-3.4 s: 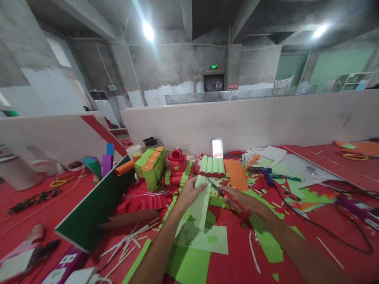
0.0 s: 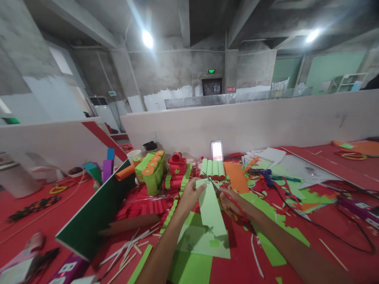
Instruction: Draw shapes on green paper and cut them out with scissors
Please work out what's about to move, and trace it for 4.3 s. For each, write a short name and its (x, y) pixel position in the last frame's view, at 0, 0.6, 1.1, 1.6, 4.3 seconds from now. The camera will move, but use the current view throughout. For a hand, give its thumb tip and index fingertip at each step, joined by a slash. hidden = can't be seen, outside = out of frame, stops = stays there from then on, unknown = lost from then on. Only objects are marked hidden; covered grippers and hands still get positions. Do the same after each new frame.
right hand: (220, 194)/(220, 203) (221, 194)/(219, 203) (218, 195)/(216, 200) (218, 193)/(215, 201) (213, 199)/(213, 195)

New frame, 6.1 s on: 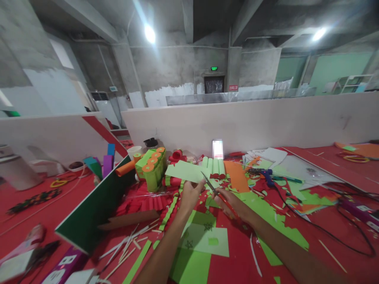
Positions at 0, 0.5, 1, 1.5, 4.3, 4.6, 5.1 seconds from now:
light green paper strip: (185, 171) (186, 171) (186, 172) (185, 171) (192, 188) stops
left hand: (207, 180)/(206, 184) (206, 180)/(205, 187) (207, 181)/(206, 186) (206, 180)/(205, 184) (209, 182)/(210, 194) (209, 182)/(211, 191) (210, 184)/(211, 196)

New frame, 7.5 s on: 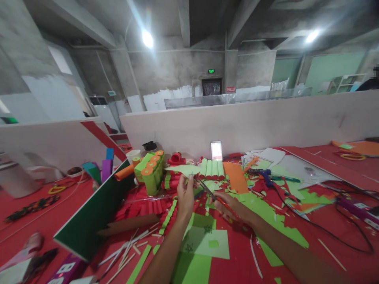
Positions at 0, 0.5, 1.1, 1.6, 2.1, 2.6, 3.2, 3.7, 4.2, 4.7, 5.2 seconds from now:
light green paper strip: (184, 170) (204, 178) (203, 175) (205, 176) (206, 179) (206, 179) (201, 176) (192, 177) stops
left hand: (194, 177)/(194, 179) (203, 181)/(203, 185) (204, 182)/(204, 185) (204, 183)/(204, 187) (204, 183)/(202, 188) (204, 183)/(202, 188) (205, 184)/(204, 186) (206, 183)/(209, 191) (207, 184)/(210, 192) (207, 184)/(210, 192) (205, 183)/(207, 189)

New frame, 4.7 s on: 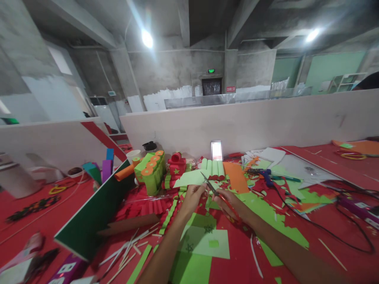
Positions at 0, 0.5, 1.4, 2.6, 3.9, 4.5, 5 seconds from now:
light green paper strip: (191, 178) (191, 177) (195, 171) (204, 168) (205, 168) stops
left hand: (207, 184)/(210, 192) (206, 182)/(207, 189) (202, 182)/(197, 177) (201, 179)/(198, 170) (202, 180)/(201, 172) stops

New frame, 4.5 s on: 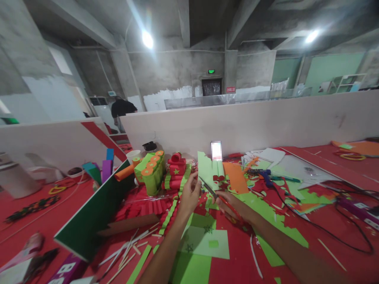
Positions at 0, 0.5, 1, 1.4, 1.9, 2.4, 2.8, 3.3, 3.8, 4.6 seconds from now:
light green paper strip: (205, 170) (207, 169) (212, 170) (213, 173) (213, 178) (214, 179) (215, 176) stops
left hand: (202, 181)/(201, 173) (203, 181)/(202, 175) (202, 182)/(203, 177) (203, 183)/(202, 176) (203, 183)/(199, 179) stops

